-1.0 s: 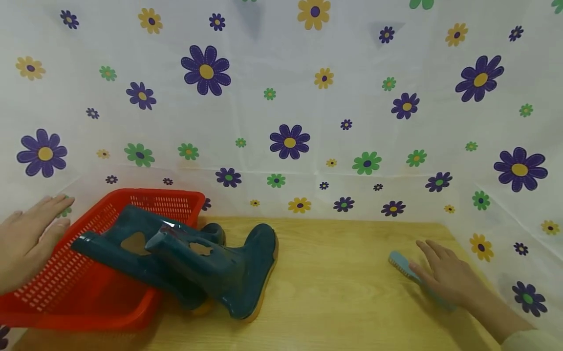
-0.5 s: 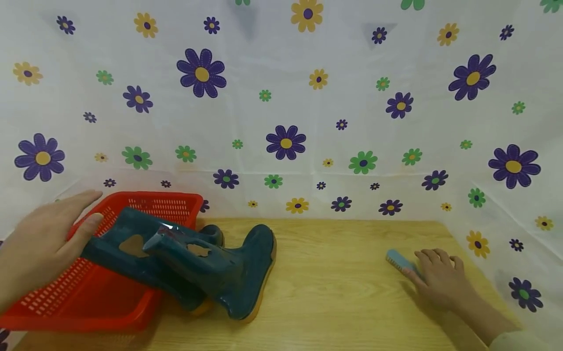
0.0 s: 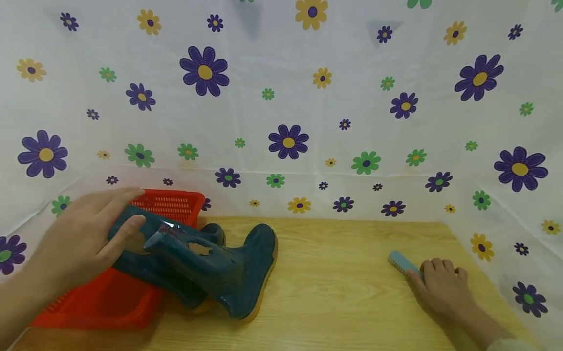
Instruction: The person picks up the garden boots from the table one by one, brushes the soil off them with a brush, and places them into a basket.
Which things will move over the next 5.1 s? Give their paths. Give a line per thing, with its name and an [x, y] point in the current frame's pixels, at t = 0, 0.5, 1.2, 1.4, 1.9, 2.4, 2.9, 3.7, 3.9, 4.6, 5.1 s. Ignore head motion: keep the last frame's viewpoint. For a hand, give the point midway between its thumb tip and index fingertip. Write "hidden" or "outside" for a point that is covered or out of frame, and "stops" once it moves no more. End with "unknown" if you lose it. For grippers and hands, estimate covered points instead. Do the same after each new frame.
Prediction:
dark teal rubber boot with yellow sole: [222, 270] [222, 270] [222, 270] [222, 270] [219, 270] [218, 268] [218, 268] [254, 262] [260, 265] [263, 262] [261, 270]
left hand: [147, 205] [190, 222] [243, 242] [255, 252] [255, 250] [241, 256] [244, 248] [278, 258] [285, 265] [285, 263] [281, 282]
right hand: [398, 266] [395, 268] [389, 266] [384, 268] [381, 270] [373, 262] stops

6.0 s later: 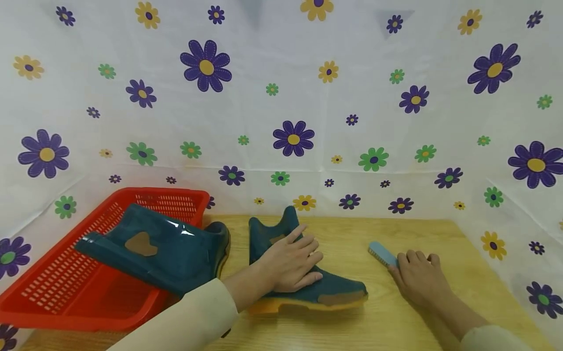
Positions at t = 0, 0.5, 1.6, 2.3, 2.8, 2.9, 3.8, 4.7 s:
light blue scrubbing brush: [387, 257] [387, 259] [386, 272] [385, 281] [384, 274] [388, 271] [378, 276] [372, 277]
left hand: [308, 261] [300, 272] [283, 286] stops
right hand: [380, 261] [382, 262] [378, 267] [377, 276] [375, 267] [378, 269] [369, 269] [367, 272]

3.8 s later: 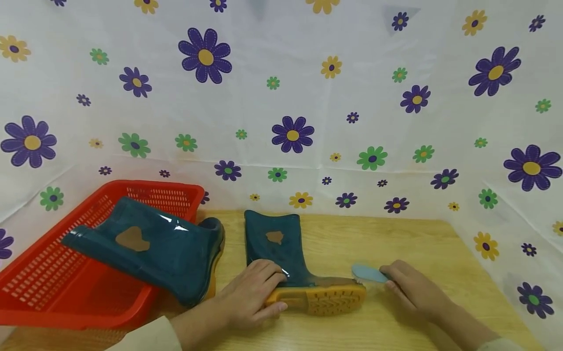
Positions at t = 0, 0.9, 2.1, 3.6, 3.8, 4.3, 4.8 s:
light blue scrubbing brush: [375, 275] [369, 276] [371, 269] [366, 277] [359, 278] [365, 276] [367, 269]

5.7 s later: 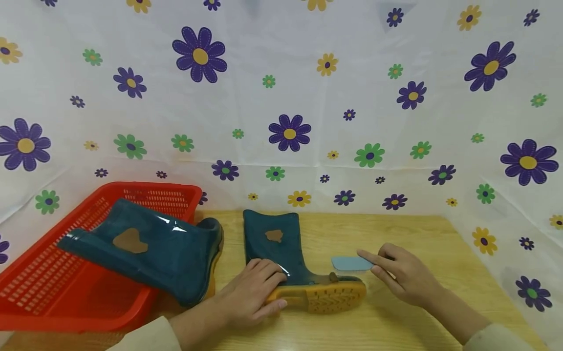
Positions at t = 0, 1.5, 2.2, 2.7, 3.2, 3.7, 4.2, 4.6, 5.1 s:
dark teal rubber boot with yellow sole: [288, 265] [287, 265] [288, 265] [288, 265] [287, 265] [289, 265] [287, 264] [289, 259] [302, 283]
light blue scrubbing brush: [357, 263] [336, 266] [320, 277] [318, 276] [368, 238] [381, 227] [373, 234] [373, 237] [369, 238]
left hand: [279, 282] [278, 283] [279, 281] [279, 283] [278, 282] [276, 285] [276, 283] [272, 274] [282, 296]
right hand: [350, 256] [331, 256] [316, 264] [316, 263] [363, 232] [375, 226] [367, 232] stops

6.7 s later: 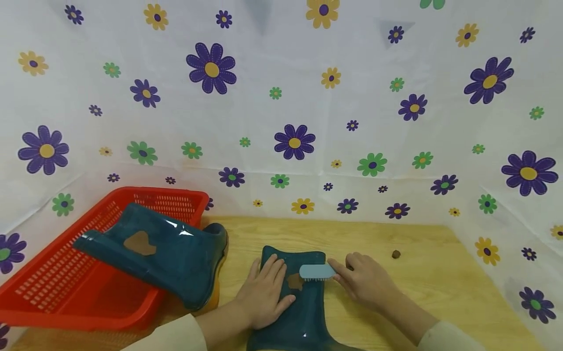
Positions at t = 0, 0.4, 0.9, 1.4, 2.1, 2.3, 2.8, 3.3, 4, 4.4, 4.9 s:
light blue scrubbing brush: [322, 272] [321, 275] [324, 268] [314, 273] [317, 267] [311, 278] [310, 272] [312, 267] [309, 275] [312, 271] [312, 270]
right hand: [319, 262] [318, 264] [318, 262] [312, 264] [310, 261] [308, 267] stops

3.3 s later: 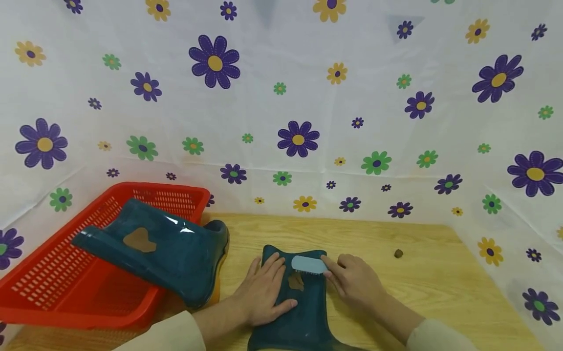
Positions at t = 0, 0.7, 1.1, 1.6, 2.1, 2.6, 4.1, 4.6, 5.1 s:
light blue scrubbing brush: [314, 266] [311, 275] [314, 270] [314, 269] [315, 268] [306, 290] [333, 255] [339, 245] [340, 259]
right hand: [309, 264] [309, 268] [309, 268] [310, 265] [310, 264] [304, 281] [327, 253] [330, 247] [336, 256]

